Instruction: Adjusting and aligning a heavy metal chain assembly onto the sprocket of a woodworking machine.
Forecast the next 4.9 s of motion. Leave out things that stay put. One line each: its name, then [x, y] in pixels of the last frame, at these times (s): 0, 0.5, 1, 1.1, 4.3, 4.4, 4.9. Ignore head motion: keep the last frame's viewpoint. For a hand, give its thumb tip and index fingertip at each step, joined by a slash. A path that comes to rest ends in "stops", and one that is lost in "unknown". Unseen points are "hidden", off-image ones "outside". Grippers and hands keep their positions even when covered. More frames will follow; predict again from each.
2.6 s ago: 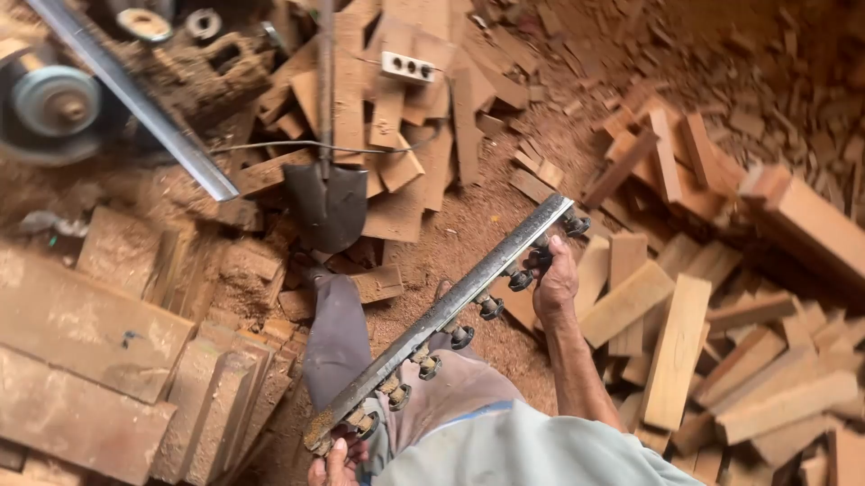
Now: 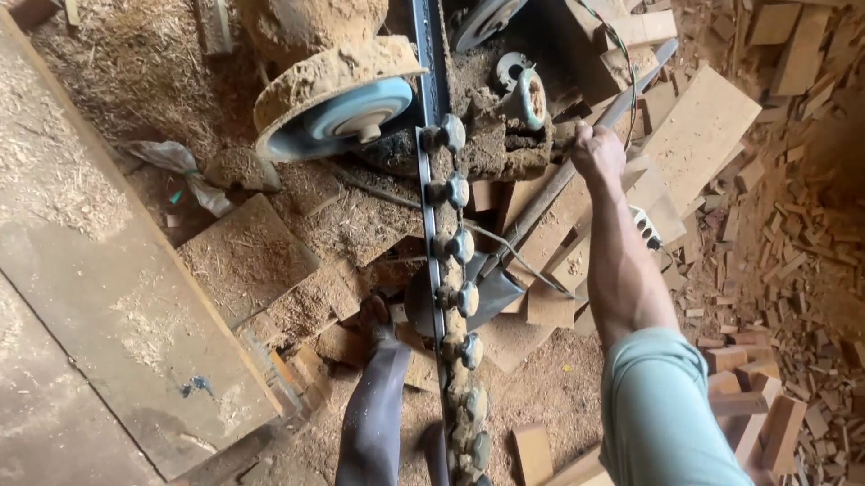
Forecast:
long metal clamp bar with a row of knobs: hidden hidden [457, 317] [457, 322] hidden hidden [447, 300]
right hand: [577, 124]/[581, 140] [584, 166]/[588, 164] outside/[486, 478] [476, 484]/[477, 459] [589, 144]/[586, 146] [598, 162]/[592, 167] [468, 460]/[470, 429]

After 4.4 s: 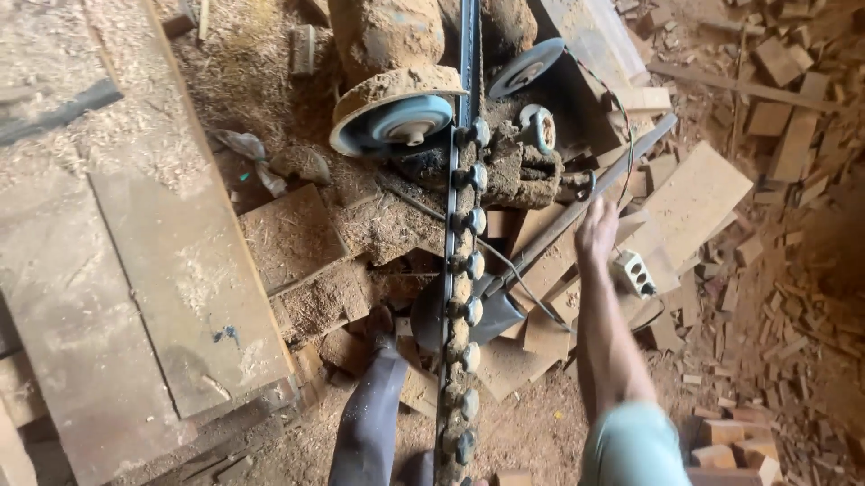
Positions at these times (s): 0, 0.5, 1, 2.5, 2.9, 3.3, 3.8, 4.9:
long metal clamp bar with a row of knobs: hidden [460, 289] [462, 297] [461, 276] [459, 105] [461, 180] [460, 238] [464, 273]
right hand: [599, 199]/[594, 205] [459, 439]/[463, 415] [461, 433]/[470, 395] [463, 423]/[469, 386] [467, 215]/[472, 192] [464, 317]/[475, 288] [463, 378]/[472, 344] [463, 417]/[472, 381]

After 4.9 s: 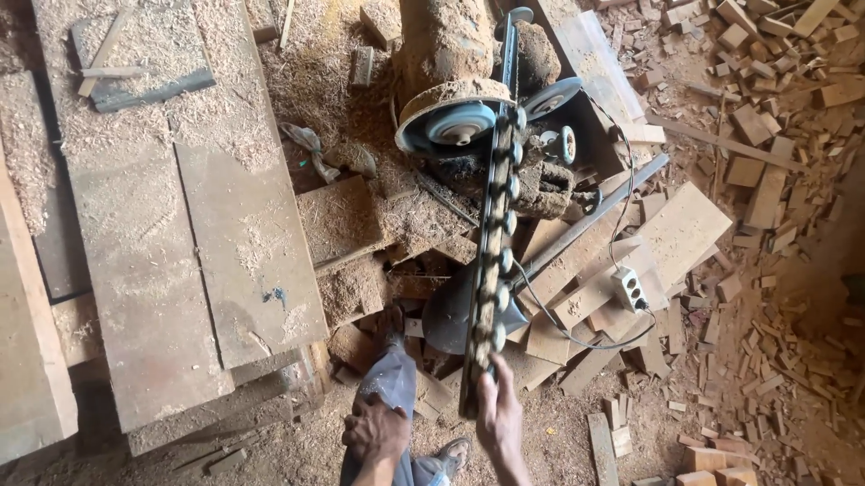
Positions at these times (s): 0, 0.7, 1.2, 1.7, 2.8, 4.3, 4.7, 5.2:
long metal clamp bar with a row of knobs: [496, 257] [505, 140] [494, 273] [506, 106] [504, 151] [505, 120] [502, 149] [493, 265]
left hand: [408, 408]/[383, 411] [394, 413]/[372, 409] [400, 408]/[377, 406] [398, 411]/[374, 402] [396, 403]/[369, 390] [398, 408]/[373, 400] [396, 416]/[371, 411] [404, 404]/[378, 407]
right hand: [490, 379]/[496, 354] [505, 230]/[507, 217] [488, 400]/[491, 374] [509, 187]/[511, 178] [501, 253]/[505, 237] [505, 205]/[509, 193] [501, 246]/[503, 231] [486, 393]/[491, 367]

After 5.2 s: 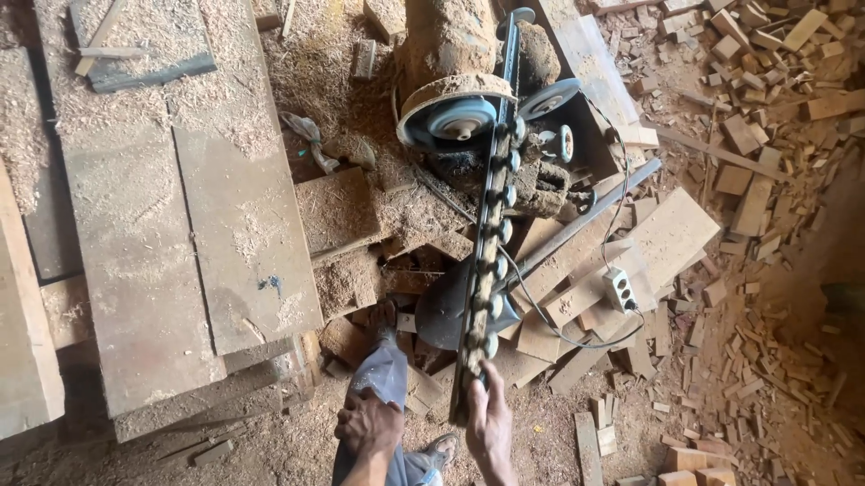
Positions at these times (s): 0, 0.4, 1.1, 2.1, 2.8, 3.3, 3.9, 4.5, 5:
long metal clamp bar with a row of knobs: [491, 261] [503, 130] [496, 219] [505, 94] [488, 278] [503, 137] [499, 171] [495, 198] [503, 104]
right hand: [480, 385]/[485, 362] [501, 224]/[504, 210] [486, 337]/[490, 316] [506, 184]/[505, 172] [476, 404]/[483, 378] [499, 232]/[501, 219] [492, 276]/[496, 262] [487, 307]/[490, 292] [504, 184]/[504, 174]

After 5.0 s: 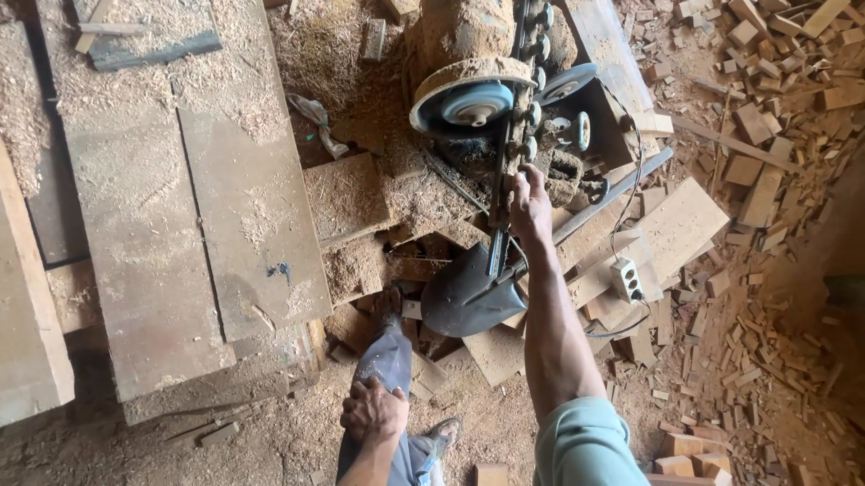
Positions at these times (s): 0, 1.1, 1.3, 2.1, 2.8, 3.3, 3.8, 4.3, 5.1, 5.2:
long metal clamp bar with a row of knobs: [524, 92] [521, 132] [524, 91] [504, 256] [522, 89] [502, 254] [515, 171] [523, 100] [506, 215] [510, 183]
right hand: [522, 175]/[521, 165] [514, 228]/[517, 213] [523, 176]/[523, 165] [493, 380]/[496, 355] [520, 180]/[520, 168] [492, 375]/[491, 353] [508, 273]/[507, 257] [520, 190]/[522, 177] [498, 329]/[498, 309] [502, 292]/[506, 274]

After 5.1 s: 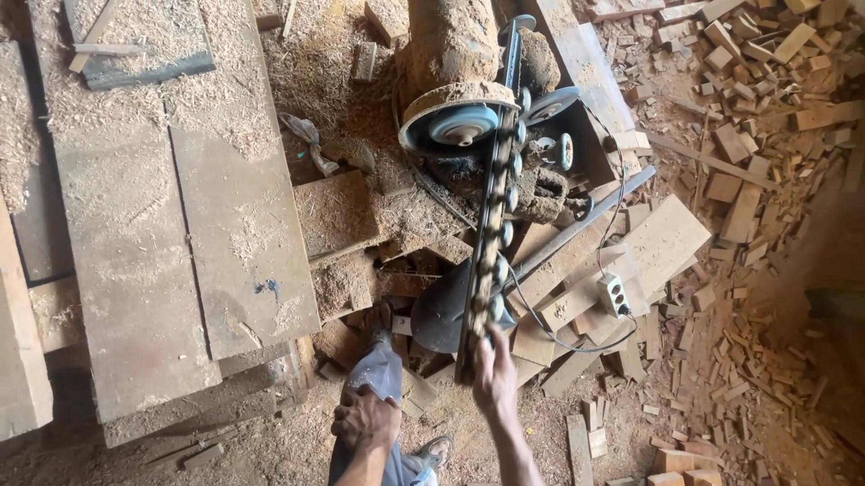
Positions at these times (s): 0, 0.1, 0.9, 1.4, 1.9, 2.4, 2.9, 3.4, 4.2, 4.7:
long metal clamp bar with a row of knobs: [495, 229] [498, 198] [502, 185] [495, 249] [513, 109] [506, 170] [488, 297] [484, 295] [483, 326] outside
left hand: [390, 397]/[371, 397] [391, 397]/[373, 401] [389, 404]/[364, 404] [394, 389]/[373, 399] [390, 394]/[365, 385] [405, 411]/[383, 396] [462, 426]/[473, 432] [470, 428]/[488, 441] [429, 443]/[434, 446] outside
right hand: [487, 343]/[488, 323] [492, 305]/[495, 288] [493, 291]/[498, 277] [487, 367]/[490, 345] [510, 193]/[510, 183] [501, 273]/[500, 257] [478, 421]/[479, 398] [502, 371]/[502, 380] [555, 224]/[549, 243] outside

